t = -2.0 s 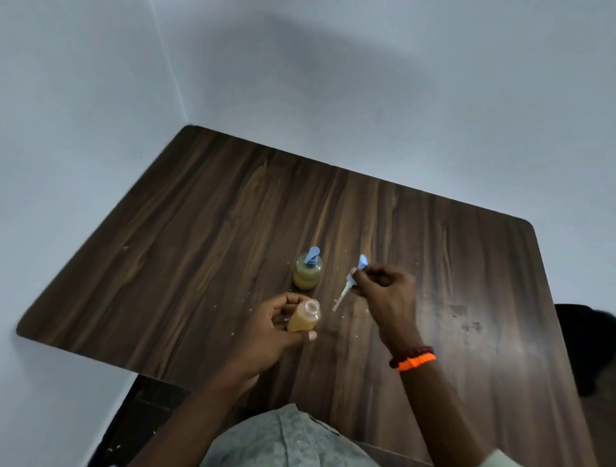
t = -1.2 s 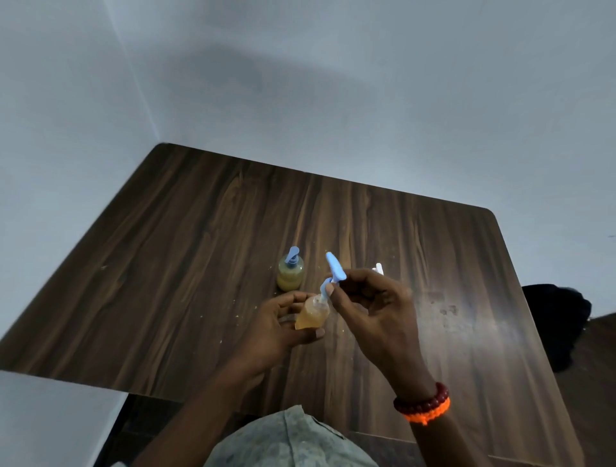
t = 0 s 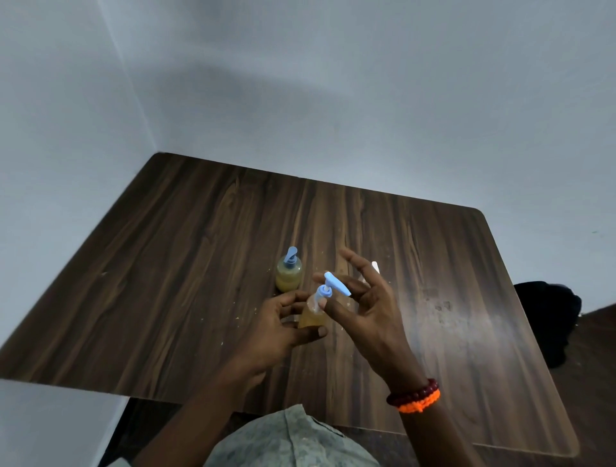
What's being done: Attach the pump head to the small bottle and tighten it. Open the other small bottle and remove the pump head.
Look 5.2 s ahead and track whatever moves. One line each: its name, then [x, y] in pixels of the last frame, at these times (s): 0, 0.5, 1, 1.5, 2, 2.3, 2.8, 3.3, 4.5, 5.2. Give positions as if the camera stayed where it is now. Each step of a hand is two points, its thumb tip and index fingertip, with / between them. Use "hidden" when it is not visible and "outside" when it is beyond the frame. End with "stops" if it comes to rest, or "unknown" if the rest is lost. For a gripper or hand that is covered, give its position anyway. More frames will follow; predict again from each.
small blue pump head: [328, 288] [327, 293] [334, 295] [330, 291] [338, 293] [344, 296] [331, 271] [333, 264] stops
small bottle of amber liquid: [313, 313] [315, 317] [318, 319] [316, 318] [322, 320] [326, 314] [322, 282] [326, 275] [332, 278] [332, 278]
white pump head: [375, 267] [375, 267] [375, 267] [375, 267] [375, 267] [375, 267] [375, 267] [375, 267] [376, 271] [377, 283]
small clear bottle: hidden hidden hidden hidden [363, 280] [363, 280] [363, 280] [363, 280] [365, 285] [356, 319]
left hand: [323, 334]/[319, 299] [324, 338]/[323, 302] [327, 339]/[325, 304] [326, 337]/[325, 300] [337, 327]/[336, 297] [335, 324]/[334, 296] [325, 282]/[332, 279] [326, 278]/[337, 269] [369, 280]/[374, 270] [371, 297]/[376, 288]
right hand: [320, 301]/[341, 254] [323, 309]/[337, 270] [321, 313]/[342, 266] [317, 301]/[329, 283] [319, 316]/[335, 289] [318, 321]/[330, 302] [325, 279]/[326, 275] [328, 270]/[330, 270] [373, 288]/[366, 276] [353, 313]/[355, 319]

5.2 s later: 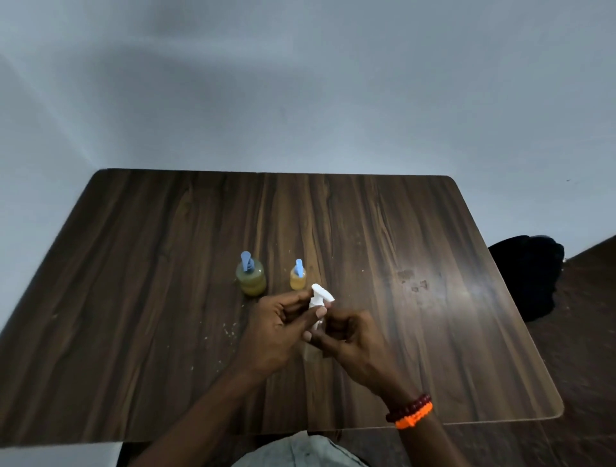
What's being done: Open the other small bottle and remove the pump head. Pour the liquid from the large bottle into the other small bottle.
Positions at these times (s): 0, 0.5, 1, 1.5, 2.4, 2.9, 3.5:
white pump head: [319, 299] [302, 318] [288, 332] [280, 315] [308, 330] [304, 334] [304, 334]
small clear bottle: [316, 329] [303, 364] [295, 383] [299, 378] [352, 358] [344, 340] [333, 339]
left hand: [322, 308]/[327, 297] [298, 326]/[309, 303] [314, 340]/[300, 320] [290, 329]/[280, 305] [315, 341]/[298, 326] [291, 332]/[260, 314] [262, 291]/[247, 253]
right hand: [306, 328]/[310, 333] [290, 350]/[292, 343] [278, 364]/[279, 359] [279, 371]/[284, 366] [341, 363]/[342, 359] [334, 341]/[334, 338] [321, 337]/[322, 333]

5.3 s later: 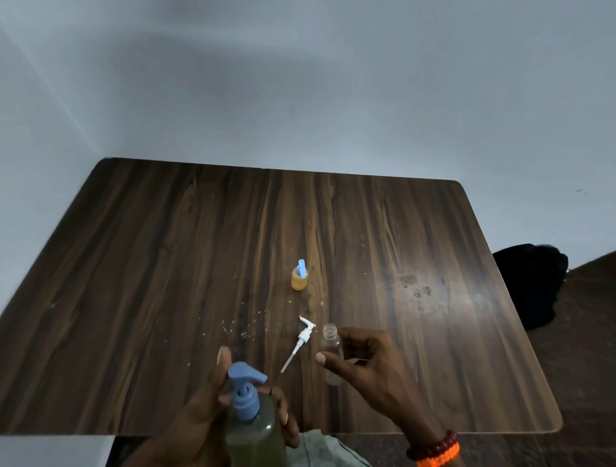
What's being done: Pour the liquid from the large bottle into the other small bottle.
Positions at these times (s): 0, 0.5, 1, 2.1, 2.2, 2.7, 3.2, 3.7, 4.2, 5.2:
large bottle with blue pump: hidden hidden [256, 417] [269, 357] [269, 361] [261, 362] [258, 367] stops
small clear bottle: [332, 350] [331, 352] [327, 359] [325, 332] [324, 332] [313, 337] [309, 338] [309, 338] [311, 335] [312, 333]
right hand: [319, 353]/[319, 337] [317, 354]/[318, 338] [314, 363]/[313, 347] [313, 338]/[312, 317] [311, 340]/[311, 314] [303, 346]/[304, 315] [298, 346]/[299, 320] [297, 348]/[299, 319] [299, 343]/[301, 316] [303, 344]/[301, 315]

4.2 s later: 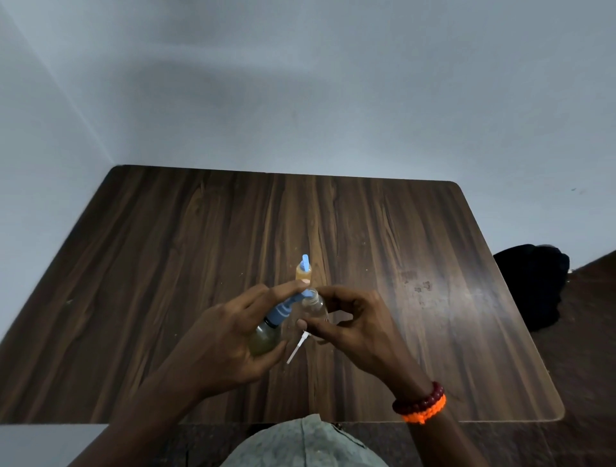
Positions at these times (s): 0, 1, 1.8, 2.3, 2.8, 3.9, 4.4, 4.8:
large bottle with blue pump: [267, 333] [264, 331] [261, 340] [259, 339] [260, 340] [258, 343] [258, 341] [255, 339]
left hand: [291, 347]/[301, 280] [290, 344]/[300, 270] [289, 359]/[305, 300] [290, 361]/[309, 294] [290, 359]/[309, 287] [291, 365]/[313, 289] [290, 364]/[311, 293] [287, 359]/[305, 282]
right hand: [304, 318]/[305, 295] [307, 318]/[305, 294] [303, 331]/[301, 307] [305, 332]/[302, 308] [307, 329]/[302, 305] [310, 333]/[307, 307] [309, 332]/[306, 306] [312, 327]/[308, 303]

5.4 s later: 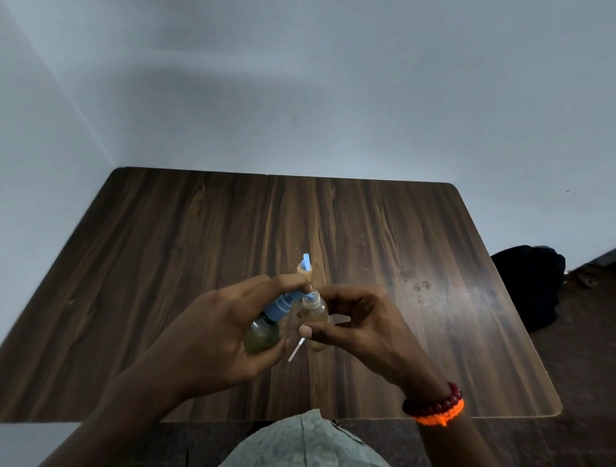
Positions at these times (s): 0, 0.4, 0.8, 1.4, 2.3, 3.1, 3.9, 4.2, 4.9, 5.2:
large bottle with blue pump: [262, 331] [259, 334] [256, 346] [249, 370] [238, 415] [236, 436] [232, 434] [241, 428] [248, 444] [252, 451]
small clear bottle: [315, 315] [315, 314] [314, 317] [316, 318] [315, 325] [313, 336] [314, 334] [323, 327] [317, 330] [322, 328]
left hand: [296, 350]/[311, 283] [295, 353]/[312, 287] [295, 354]/[310, 288] [291, 363]/[312, 287] [288, 375]/[311, 293] [291, 374]/[311, 304] [293, 369]/[308, 307] [295, 375]/[315, 288] [296, 370]/[314, 302] [299, 377]/[323, 300]
right hand: [308, 326]/[305, 301] [309, 326]/[306, 301] [309, 327]/[304, 303] [308, 331]/[303, 304] [307, 337]/[304, 311] [306, 347]/[301, 318] [307, 346]/[303, 317] [315, 339]/[311, 311] stops

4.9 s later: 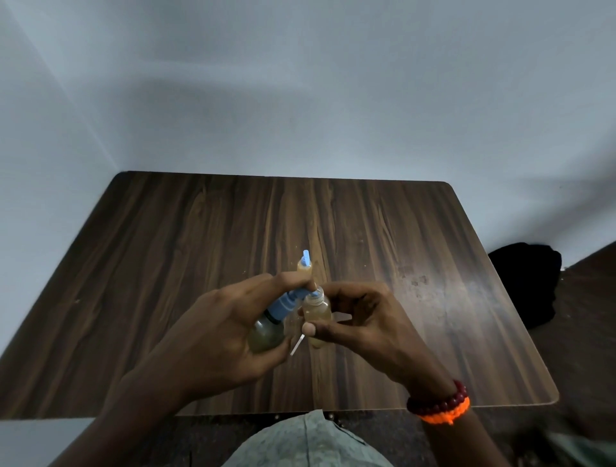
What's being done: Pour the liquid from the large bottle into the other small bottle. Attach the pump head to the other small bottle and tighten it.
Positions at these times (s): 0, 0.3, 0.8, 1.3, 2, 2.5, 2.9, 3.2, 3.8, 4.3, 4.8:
large bottle with blue pump: [268, 329] [271, 336] [270, 333] [273, 321] [276, 272] [245, 255] [255, 243] [257, 238] [250, 251] [256, 254] [256, 254]
white pump head: [300, 339] [300, 339] [300, 339] [300, 339] [300, 339] [300, 339] [300, 339] [300, 339] [300, 339] [300, 339] [311, 261]
small clear bottle: [318, 313] [322, 311] [321, 311] [318, 310] [321, 300] [328, 294] [338, 289] [339, 285] [335, 284] [348, 295] [358, 298]
left hand: [299, 347]/[315, 283] [302, 351]/[322, 279] [303, 351]/[319, 280] [303, 344]/[313, 282] [298, 346]/[290, 242] [274, 308]/[264, 255] [266, 285]/[273, 258] [266, 278]/[271, 253] [246, 281]/[250, 242] [303, 323]/[291, 329] [312, 317]/[309, 318]
right hand: [313, 322]/[307, 297] [316, 320]/[311, 295] [314, 321]/[308, 297] [312, 322]/[308, 297] [314, 311]/[311, 288] [321, 306]/[317, 285] [329, 299]/[327, 280] [331, 294]/[330, 277] [329, 293]/[326, 276] [339, 306]/[337, 287] [349, 308]/[348, 289]

